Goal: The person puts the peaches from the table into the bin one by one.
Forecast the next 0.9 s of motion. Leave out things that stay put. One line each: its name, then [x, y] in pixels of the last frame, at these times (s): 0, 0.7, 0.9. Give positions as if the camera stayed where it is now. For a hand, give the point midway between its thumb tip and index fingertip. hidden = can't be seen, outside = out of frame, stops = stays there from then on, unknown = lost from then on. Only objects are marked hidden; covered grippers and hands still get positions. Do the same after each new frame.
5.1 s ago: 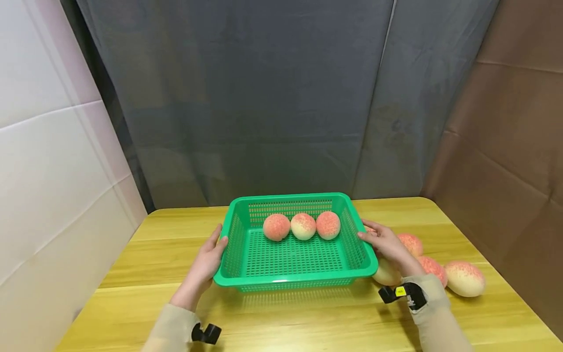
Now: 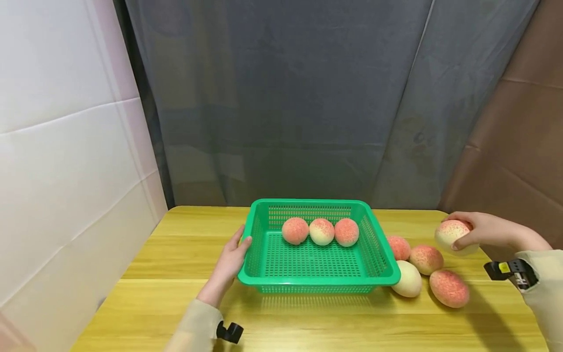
cream peach with pink blush: [456, 237] [406, 220] [389, 215]
right hand: [432, 236] [385, 219] [373, 216]

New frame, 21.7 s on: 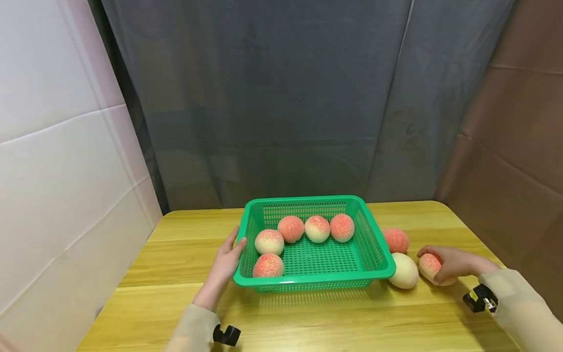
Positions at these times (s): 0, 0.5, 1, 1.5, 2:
rosy red and cream peach: [436, 269] [438, 253] [428, 229] [403, 221] [380, 219]
right hand: [414, 269] [414, 254] [405, 231] [383, 224] [363, 222]

